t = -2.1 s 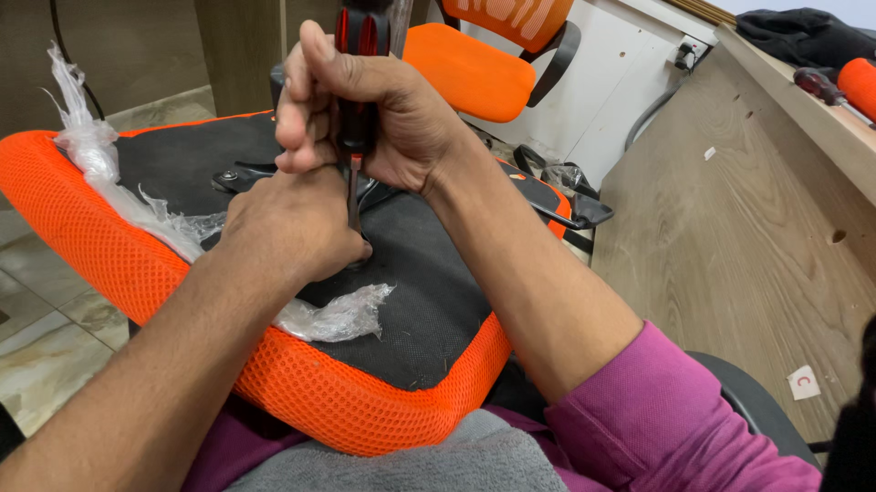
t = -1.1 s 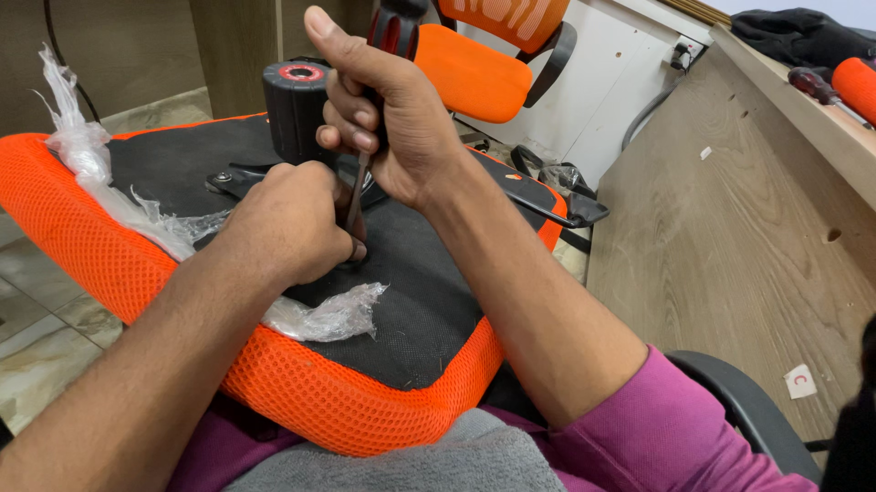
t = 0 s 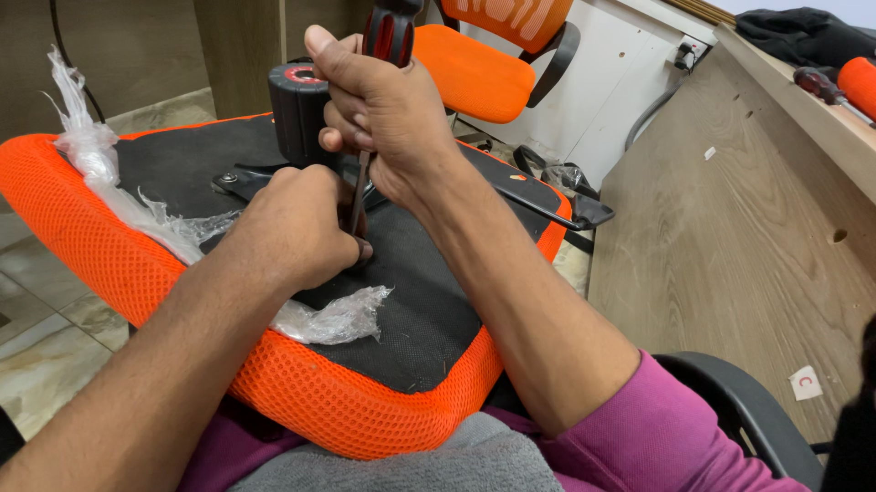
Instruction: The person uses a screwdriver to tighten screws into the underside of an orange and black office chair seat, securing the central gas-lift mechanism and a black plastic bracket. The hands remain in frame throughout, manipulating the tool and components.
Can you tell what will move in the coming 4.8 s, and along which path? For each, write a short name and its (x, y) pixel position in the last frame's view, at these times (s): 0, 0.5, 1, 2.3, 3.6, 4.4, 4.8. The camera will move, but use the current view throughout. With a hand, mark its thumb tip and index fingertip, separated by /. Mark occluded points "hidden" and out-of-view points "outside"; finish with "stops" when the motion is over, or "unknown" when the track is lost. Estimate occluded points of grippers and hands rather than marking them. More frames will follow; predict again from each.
left hand: (361, 254)/(349, 242) (362, 244)/(347, 235) (366, 247)/(350, 243) (363, 257)/(343, 246) (371, 258)/(329, 223) (367, 262)/(333, 245) (366, 264)/(329, 240)
right hand: (317, 34)/(343, 84) (343, 43)/(306, 61) (348, 59)/(282, 32) (393, 11)/(354, 78) (297, 40)/(347, 100) (326, 16)/(369, 86) (306, 31)/(360, 81)

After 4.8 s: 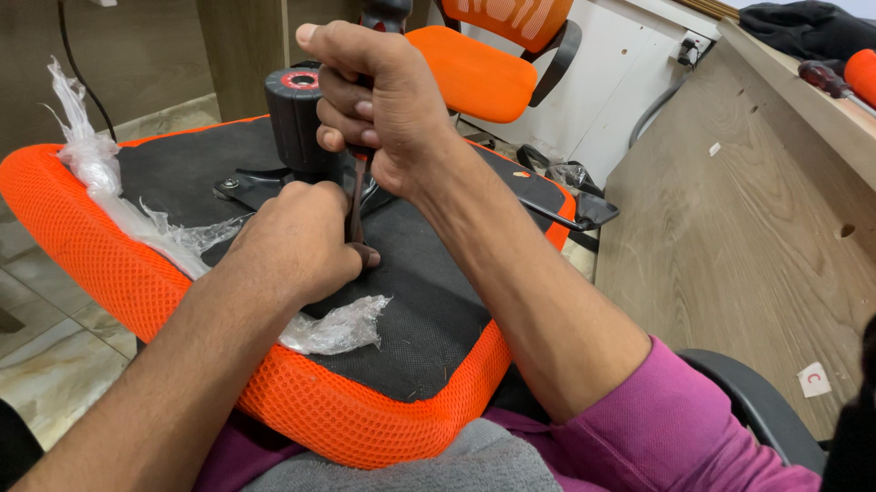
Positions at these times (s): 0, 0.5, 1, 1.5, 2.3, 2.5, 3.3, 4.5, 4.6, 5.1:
left hand: (374, 267)/(337, 244) (375, 265)/(339, 239) (378, 264)/(345, 244) (382, 254)/(349, 246) (373, 257)/(355, 239) (379, 254)/(356, 237) (370, 261)/(349, 250) (370, 257)/(354, 247) (371, 258)/(352, 248) (367, 261)/(351, 254)
right hand: (311, 35)/(366, 83) (302, 37)/(341, 93) (348, 34)/(341, 71) (302, 12)/(355, 83) (325, 30)/(368, 87) (324, 33)/(363, 83) (295, 47)/(347, 90) (357, 21)/(339, 75) (357, 15)/(357, 79) (304, 27)/(374, 88)

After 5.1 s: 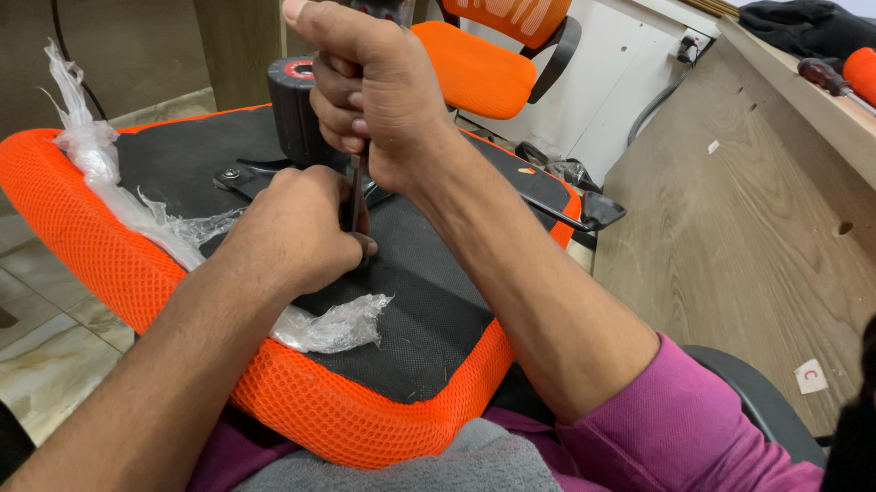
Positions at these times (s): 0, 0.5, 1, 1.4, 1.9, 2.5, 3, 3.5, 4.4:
red and black screwdriver: (367, 116) (386, 124) (454, 140) (457, 152) (460, 162) (458, 168) (462, 203) (455, 212) (499, 103)
orange and black chair seat: (324, 269) (324, 269) (326, 264) (325, 264) (322, 261) (324, 242) (316, 240) (317, 248) (336, 234)
left hand: (366, 256)/(349, 249) (369, 255)/(350, 242) (360, 184)/(265, 102) (407, 158)/(261, 101) (385, 159)/(245, 100) (364, 116)/(260, 100) (306, 87)/(225, 74) (324, 84)/(280, 23) (469, 212)/(468, 192)
right hand: (305, 15)/(376, 79) (346, 17)/(402, 81) (407, 139)/(431, 145) (403, 162)/(431, 163) (408, 172)/(435, 173) (388, 161)/(439, 175) (360, 158)/(416, 197) (370, 170)/(408, 204) (509, 32)/(499, 36)

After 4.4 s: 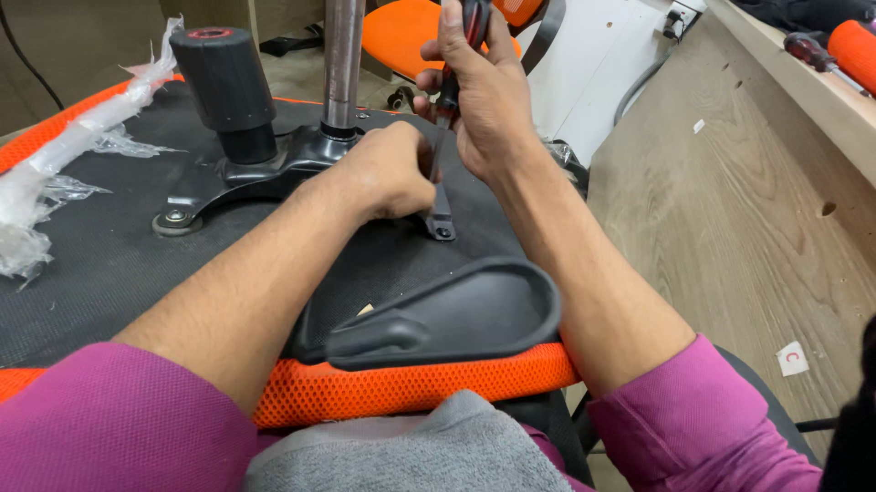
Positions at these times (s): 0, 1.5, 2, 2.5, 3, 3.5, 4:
red and black screwdriver: (450, 89) (480, 105) (457, 98) (458, 94) (458, 95) (451, 97) (462, 99)
left hand: (426, 205)/(425, 185) (422, 221)/(430, 209) (437, 227)/(420, 200) (439, 228)/(420, 201) (442, 231)/(420, 197) (442, 224)/(418, 188) (438, 232)/(421, 199)
right hand: (454, 11)/(448, 17) (505, 13)/(485, 44) (457, 22)/(452, 48) outside/(451, 66) (433, 17)/(467, 91) (409, 31)/(431, 69) outside/(471, 66)

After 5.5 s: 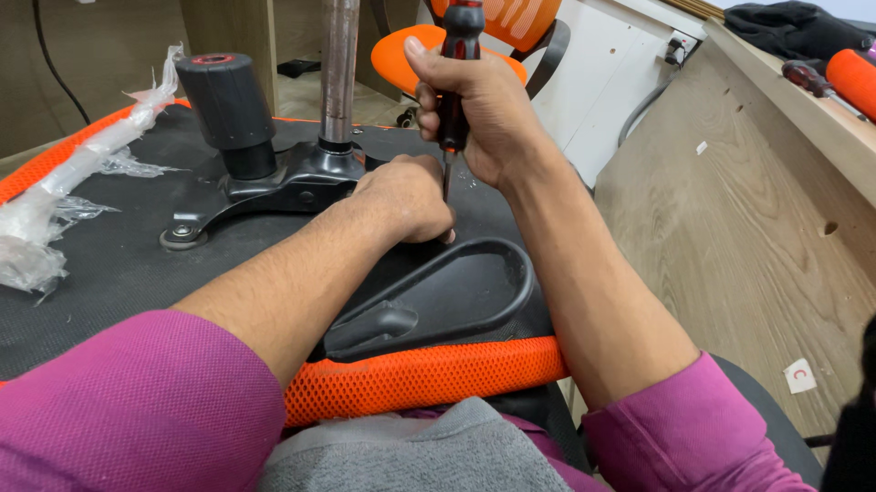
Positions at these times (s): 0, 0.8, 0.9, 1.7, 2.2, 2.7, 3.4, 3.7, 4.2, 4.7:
red and black screwdriver: (453, 120) (467, 124) (464, 122) (465, 120) (470, 132) (460, 113) (465, 118) (460, 115) (467, 116) (432, 116)
left hand: (450, 235)/(426, 200) (451, 237)/(439, 213) (450, 236)/(437, 202) (452, 231)/(443, 221) (451, 241)/(441, 223) (447, 228)/(441, 214) (467, 189)/(462, 181) (453, 180)/(455, 172) (452, 121)/(454, 115) (454, 114)/(417, 84)
right hand: (411, 47)/(437, 84) (434, 55)/(473, 86) (430, 53)/(462, 82) (439, 46)/(461, 94) (446, 48)/(469, 95) (445, 132)/(445, 107) (459, 129)/(452, 113) (438, 143)/(443, 139) (472, 130)/(449, 122) (425, 174)/(440, 165)

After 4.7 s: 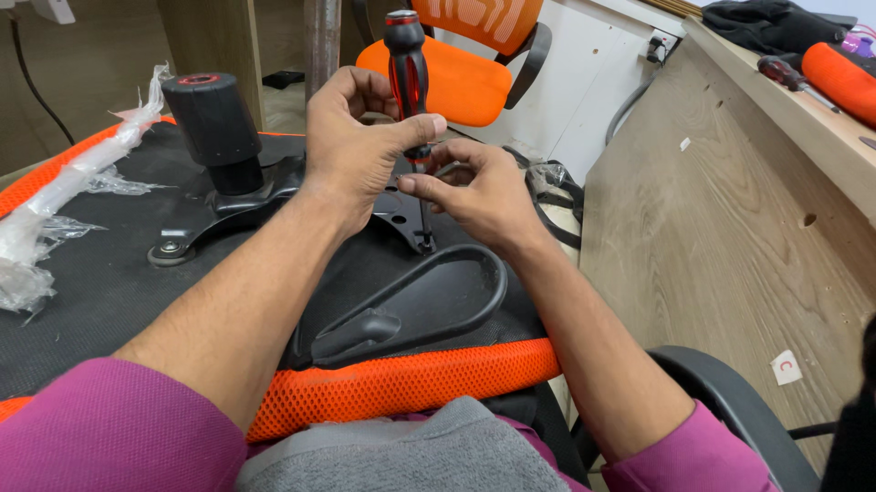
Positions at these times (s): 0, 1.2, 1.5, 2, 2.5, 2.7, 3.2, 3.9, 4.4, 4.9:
red and black screwdriver: (415, 126) (439, 125) (459, 120) (454, 126) (432, 120) (445, 121) (440, 120) (460, 125) (440, 118) (443, 122)
left hand: (436, 124)/(398, 95) (450, 142)/(444, 119) (476, 158)/(448, 142) (462, 163)/(439, 141) (455, 157)/(433, 137) (462, 163)/(441, 134) (449, 161)/(438, 135) (453, 188)/(426, 189) (439, 187)/(439, 187) (447, 194)/(441, 193)
right hand: (411, 184)/(426, 174) (452, 165)/(447, 140) (450, 110)/(458, 110) (453, 102)/(448, 86) (442, 107)/(453, 99) (430, 108)/(460, 92) (439, 112)/(458, 97) (436, 115)/(452, 95) (440, 127)/(449, 103) (441, 129)/(455, 110)

